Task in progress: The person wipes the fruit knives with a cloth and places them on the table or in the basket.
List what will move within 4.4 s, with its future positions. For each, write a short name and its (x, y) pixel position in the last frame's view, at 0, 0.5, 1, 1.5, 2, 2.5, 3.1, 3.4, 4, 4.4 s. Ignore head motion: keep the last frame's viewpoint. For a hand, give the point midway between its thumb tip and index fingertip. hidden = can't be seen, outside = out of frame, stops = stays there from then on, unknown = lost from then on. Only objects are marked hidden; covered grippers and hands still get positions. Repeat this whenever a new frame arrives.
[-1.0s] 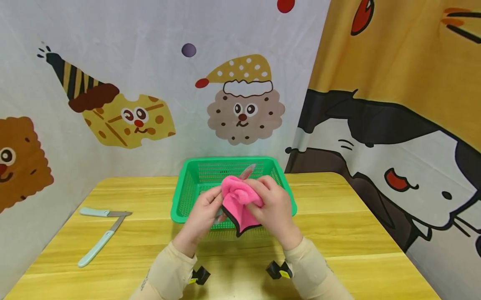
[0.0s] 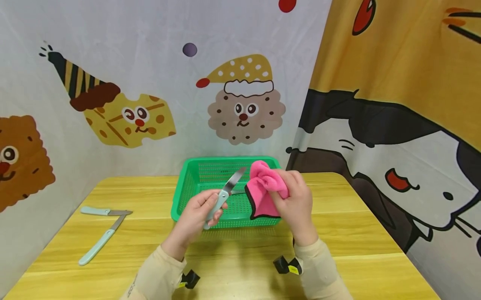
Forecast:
pink cloth with black trim: (265, 189) (247, 203) (237, 212) (248, 201) (268, 188) (274, 188) (267, 192) (251, 200) (243, 196) (256, 183)
fruit knife with pale blue handle: (224, 195) (225, 196) (229, 198) (227, 200) (229, 199) (217, 189) (221, 177) (227, 177) (233, 181) (226, 182)
left hand: (225, 196) (226, 196) (228, 200) (231, 200) (230, 199) (221, 192) (221, 179) (227, 178) (225, 186) (228, 183)
right hand: (269, 178) (251, 192) (240, 200) (251, 190) (275, 178) (281, 179) (272, 183) (255, 190) (247, 185) (262, 172)

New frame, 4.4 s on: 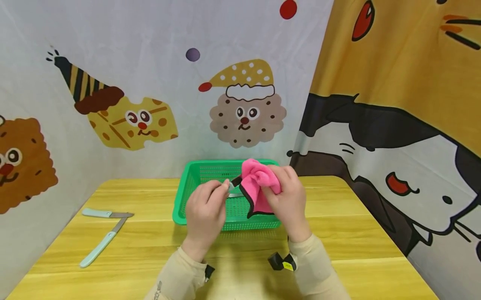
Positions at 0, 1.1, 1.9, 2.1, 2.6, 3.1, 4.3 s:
pink cloth with black trim: (258, 186) (250, 194) (254, 191) (261, 188) (271, 183) (251, 197) (250, 193)
fruit knife with pale blue handle: (228, 184) (232, 177) (232, 186) (230, 188) (223, 179) (226, 173) (234, 180)
left hand: (230, 186) (230, 180) (232, 187) (231, 188) (223, 181) (226, 174) (232, 183)
right hand: (264, 175) (253, 183) (258, 180) (264, 178) (274, 174) (254, 187) (253, 182)

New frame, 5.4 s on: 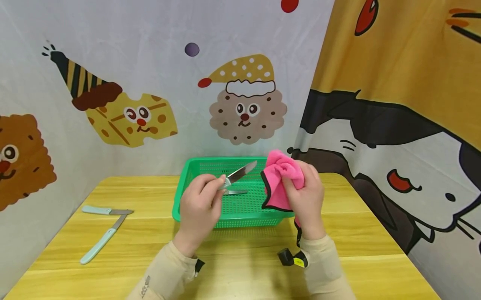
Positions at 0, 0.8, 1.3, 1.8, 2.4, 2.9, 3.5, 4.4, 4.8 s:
pink cloth with black trim: (280, 178) (303, 186) (308, 189) (308, 189) (308, 188) (309, 188) (311, 188) stops
fruit knife with pale blue handle: (226, 181) (229, 152) (230, 150) (226, 163) (228, 172) (229, 185) (225, 193) (220, 196) (220, 196)
left hand: (226, 182) (229, 156) (231, 153) (229, 166) (230, 175) (229, 185) (223, 194) (216, 165) (181, 168)
right hand: (286, 168) (310, 177) (315, 180) (315, 179) (316, 179) (315, 179) (319, 178) stops

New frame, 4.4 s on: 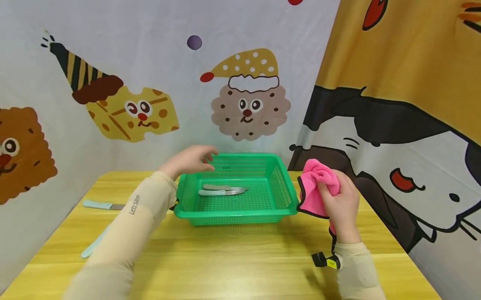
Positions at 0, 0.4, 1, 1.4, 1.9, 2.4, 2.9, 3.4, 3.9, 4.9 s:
pink cloth with black trim: (316, 187) (316, 187) (315, 187) (316, 188) (314, 189) (313, 189) (309, 190) (298, 189) (271, 189) (239, 197)
fruit knife with pale blue handle: (96, 242) (96, 242) (96, 242) (96, 242) (109, 231) (121, 219) (138, 199) (166, 184) (192, 176) (235, 181)
left hand: (218, 162) (182, 164) (130, 199) (114, 224) (110, 235) unknown
right hand: (325, 176) (324, 176) (323, 177) (325, 177) (323, 179) (321, 180) (316, 181) (303, 180) (277, 180) (244, 185)

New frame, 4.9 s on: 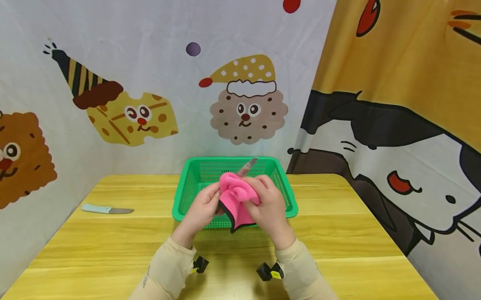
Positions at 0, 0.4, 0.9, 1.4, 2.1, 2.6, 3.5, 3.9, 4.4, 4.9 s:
pink cloth with black trim: (237, 199) (245, 188) (260, 172) (261, 174) (238, 195) (245, 186) (260, 174) (242, 192) (239, 194) (250, 181)
right hand: (241, 187) (249, 178) (267, 161) (268, 165) (241, 184) (249, 174) (266, 164) (247, 180) (243, 182) (255, 171)

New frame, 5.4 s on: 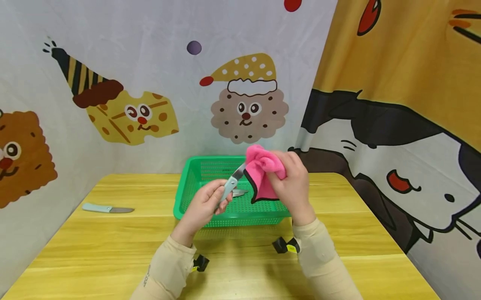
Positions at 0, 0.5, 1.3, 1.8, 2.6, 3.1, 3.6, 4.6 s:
pink cloth with black trim: (263, 172) (276, 173) (259, 187) (241, 191) (256, 175) (269, 170) (252, 183) (243, 189)
fruit knife with pale blue handle: (230, 184) (221, 177) (221, 168) (228, 173) (229, 176) (226, 175) (228, 172) (233, 178)
left hand: (231, 190) (223, 180) (219, 172) (225, 177) (227, 179) (223, 178) (226, 174) (227, 182)
right hand: (269, 161) (281, 163) (263, 177) (246, 182) (263, 165) (275, 161) (257, 174) (248, 178)

